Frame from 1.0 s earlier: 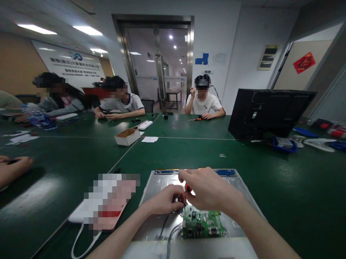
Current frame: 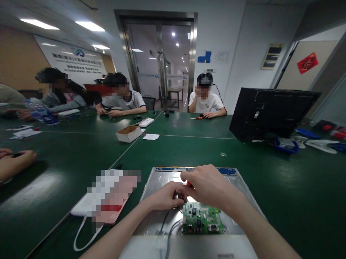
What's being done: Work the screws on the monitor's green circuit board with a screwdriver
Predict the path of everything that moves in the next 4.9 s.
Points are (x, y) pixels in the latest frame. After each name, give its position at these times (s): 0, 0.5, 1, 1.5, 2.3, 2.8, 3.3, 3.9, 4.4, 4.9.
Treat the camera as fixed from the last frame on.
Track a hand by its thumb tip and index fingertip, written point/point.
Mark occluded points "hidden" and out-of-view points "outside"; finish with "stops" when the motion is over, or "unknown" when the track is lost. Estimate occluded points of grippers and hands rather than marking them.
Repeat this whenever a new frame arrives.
right hand: (182, 188)/(188, 187) (183, 188)/(188, 185) (185, 188)/(186, 184) (188, 193)/(184, 186) (182, 187)/(187, 186) (185, 190)/(186, 184) (188, 192)/(184, 181) (186, 192)/(185, 180) stops

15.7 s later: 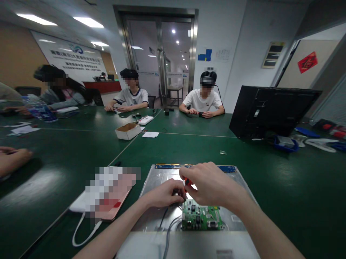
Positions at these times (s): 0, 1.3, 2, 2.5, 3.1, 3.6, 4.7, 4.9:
right hand: (189, 186)/(188, 184) (184, 183)/(187, 181) (188, 182)/(186, 180) stops

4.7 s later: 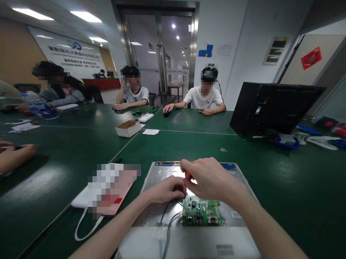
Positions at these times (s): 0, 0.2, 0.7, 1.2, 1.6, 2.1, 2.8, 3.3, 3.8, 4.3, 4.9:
left hand: (184, 197)/(183, 197) (184, 197)/(183, 197) (183, 197)/(183, 198) (183, 197)/(184, 197) (182, 197)/(184, 198) (183, 198)/(183, 200) (182, 198)/(184, 199) (182, 198)/(185, 198) (175, 205)/(174, 203) (171, 208)/(174, 209) (175, 208)/(175, 206)

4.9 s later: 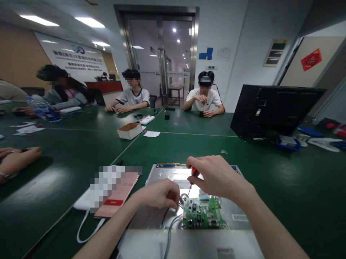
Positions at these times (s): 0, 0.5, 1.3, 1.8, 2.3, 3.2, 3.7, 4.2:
orange-handled screwdriver: (194, 176) (194, 177) (197, 188) (195, 189) (195, 187) (193, 199) (193, 203) (192, 202)
left hand: (176, 211)/(176, 209) (178, 220)/(179, 223) (180, 225)/(187, 228) (180, 225)/(188, 227) (177, 217)/(182, 220) unknown
right hand: (191, 178)/(192, 173) (191, 180)/(192, 175) (196, 190)/(195, 185) (192, 192)/(193, 188) (193, 191)/(193, 186) (192, 203)/(192, 198) (191, 207)/(191, 203) (191, 208)/(191, 203)

